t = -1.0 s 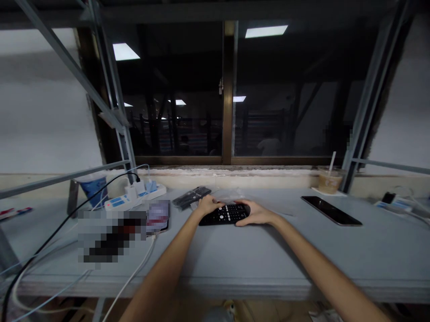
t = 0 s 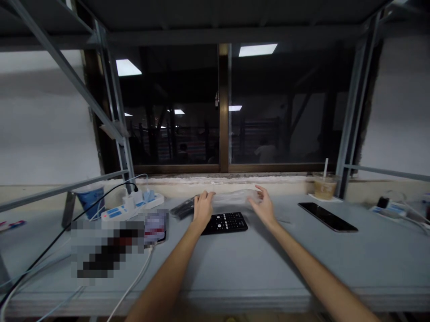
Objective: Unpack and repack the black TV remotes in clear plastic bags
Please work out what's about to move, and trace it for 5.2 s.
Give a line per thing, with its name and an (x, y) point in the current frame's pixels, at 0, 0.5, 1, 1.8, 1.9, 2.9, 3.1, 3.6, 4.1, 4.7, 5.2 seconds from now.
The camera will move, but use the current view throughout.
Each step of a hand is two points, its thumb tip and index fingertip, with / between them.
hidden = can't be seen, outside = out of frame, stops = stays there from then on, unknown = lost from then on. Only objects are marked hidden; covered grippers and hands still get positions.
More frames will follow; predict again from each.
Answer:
clear plastic bag: (232, 196) (233, 200) (233, 196) (249, 190) (253, 191) (262, 198) (258, 206) (260, 206) (263, 209) (263, 208) (265, 211)
left hand: (208, 202)/(215, 195) (217, 204)/(218, 194) (217, 193)/(216, 197) (201, 193)/(204, 193) (200, 194)/(203, 194) (200, 195)/(203, 196) (200, 196)/(203, 196) (200, 197)/(203, 196) (202, 197)/(204, 197) stops
right hand: (250, 197)/(255, 186) (247, 196)/(246, 195) (253, 193)/(249, 193) (263, 191)/(261, 186) (267, 191)/(267, 186) (268, 201)/(264, 197) (265, 208)/(264, 208) (265, 210)/(264, 210) (268, 212)/(267, 211) (264, 208)/(260, 199) (247, 211)/(246, 209)

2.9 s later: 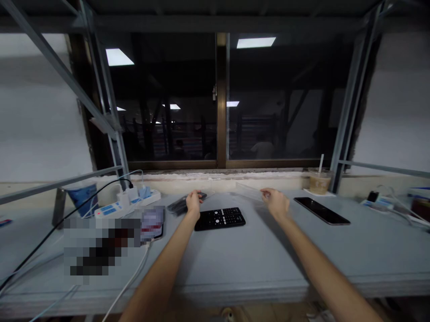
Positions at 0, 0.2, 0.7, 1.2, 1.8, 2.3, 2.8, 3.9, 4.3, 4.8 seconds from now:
clear plastic bag: (259, 193) (255, 201) (256, 201) (259, 204) (260, 203) (262, 206) stops
left hand: (197, 191)/(200, 192) (197, 192)/(201, 192) (197, 193)/(201, 192) (199, 193)/(202, 193) (200, 192)/(203, 193) (201, 194)/(204, 194) (200, 194)/(203, 194) (201, 189)/(202, 191) (206, 190)/(207, 194) (210, 191)/(209, 195)
right hand: (265, 196)/(261, 193) (262, 203)/(260, 204) (262, 205)/(261, 205) (265, 207)/(263, 206) (261, 203)/(257, 195) (244, 207)/(243, 205) (243, 205)/(247, 194) (241, 207)/(238, 201) (247, 197)/(243, 199) (245, 195)/(244, 197)

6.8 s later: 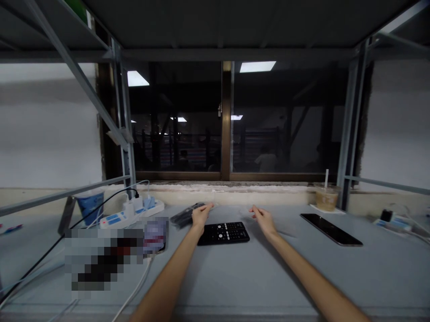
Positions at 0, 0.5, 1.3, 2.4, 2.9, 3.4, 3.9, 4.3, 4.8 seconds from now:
black TV remote: (189, 219) (189, 219) (192, 216) (212, 211) (215, 214) (220, 215) (221, 216) (223, 214) (242, 207)
clear plastic bag: (189, 219) (189, 219) (194, 215) (218, 208) (219, 212) (222, 214) (222, 215) (221, 214) (220, 208)
left hand: (212, 204)/(213, 207) (212, 204)/(209, 212) (202, 217)/(200, 212) (212, 217)/(215, 206) (213, 220)/(217, 210) (221, 220)/(228, 210) (221, 222)/(228, 211) (219, 220)/(224, 209) (213, 210)/(218, 203)
right hand: (253, 205)/(248, 212) (248, 208)/(247, 214) (248, 210)/(248, 211) (245, 211)/(245, 213) (246, 209)/(244, 211) (242, 212)/(242, 220) (239, 215)/(237, 216) (245, 211)/(243, 214) (263, 202)/(257, 206)

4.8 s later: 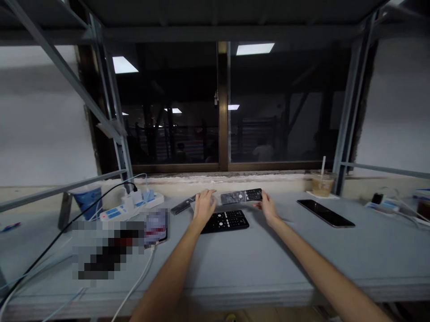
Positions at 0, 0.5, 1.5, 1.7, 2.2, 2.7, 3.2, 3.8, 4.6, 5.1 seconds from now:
black TV remote: (241, 196) (241, 199) (223, 209) stops
clear plastic bag: (219, 199) (210, 198) stops
left hand: (213, 201)/(216, 194) (200, 195)/(204, 193) (205, 202)/(203, 208) stops
right hand: (261, 191)/(255, 195) (260, 194)/(256, 196) (239, 207)/(236, 204) (239, 208)/(236, 207) (239, 208)/(236, 205) (241, 209)/(236, 209) (239, 211)/(235, 209) (241, 205)/(237, 204) (242, 209)/(237, 206) (242, 209)/(237, 207)

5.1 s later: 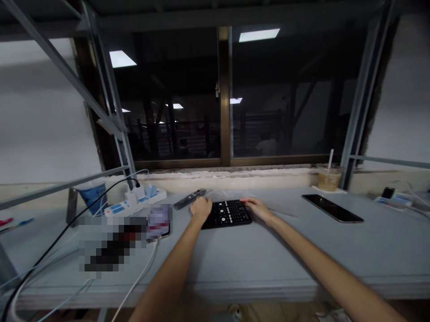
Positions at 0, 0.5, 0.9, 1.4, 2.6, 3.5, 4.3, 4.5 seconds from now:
clear plastic bag: (214, 194) (216, 194) (218, 194) (234, 190) (240, 184) (235, 189) stops
left hand: (209, 199)/(207, 204) (209, 199)/(207, 203) (208, 196)/(206, 196) (224, 197)/(222, 192) (216, 190)/(219, 193) (213, 186)/(215, 196) (207, 187)/(208, 189) (208, 187)/(209, 190)
right hand: (245, 204)/(240, 202) (245, 204)/(239, 202) (244, 203)/(239, 202) (244, 192)/(245, 185) (262, 185)/(265, 183) (257, 188)/(261, 190) (258, 188)/(261, 184) (257, 189)/(259, 180)

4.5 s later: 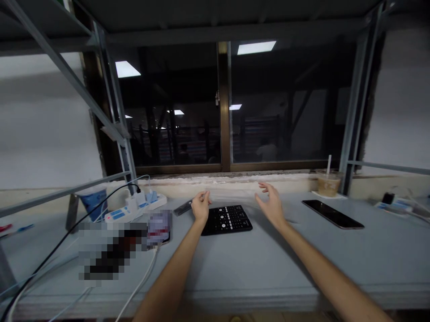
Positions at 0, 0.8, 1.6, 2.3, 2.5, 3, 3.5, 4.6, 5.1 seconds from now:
clear plastic bag: (234, 194) (260, 186) (265, 204) (267, 208) (268, 210) (269, 210) (270, 210) stops
left hand: (209, 192)/(209, 195) (200, 196)/(201, 197) (194, 210)/(193, 205) stops
right hand: (257, 195)/(258, 185) (260, 192)/(255, 191) (266, 207)/(262, 207) (250, 207)/(252, 198) (248, 210)/(250, 206) (250, 207)/(256, 197) (252, 209)/(251, 205) (249, 209)/(251, 201) (254, 207)/(258, 208)

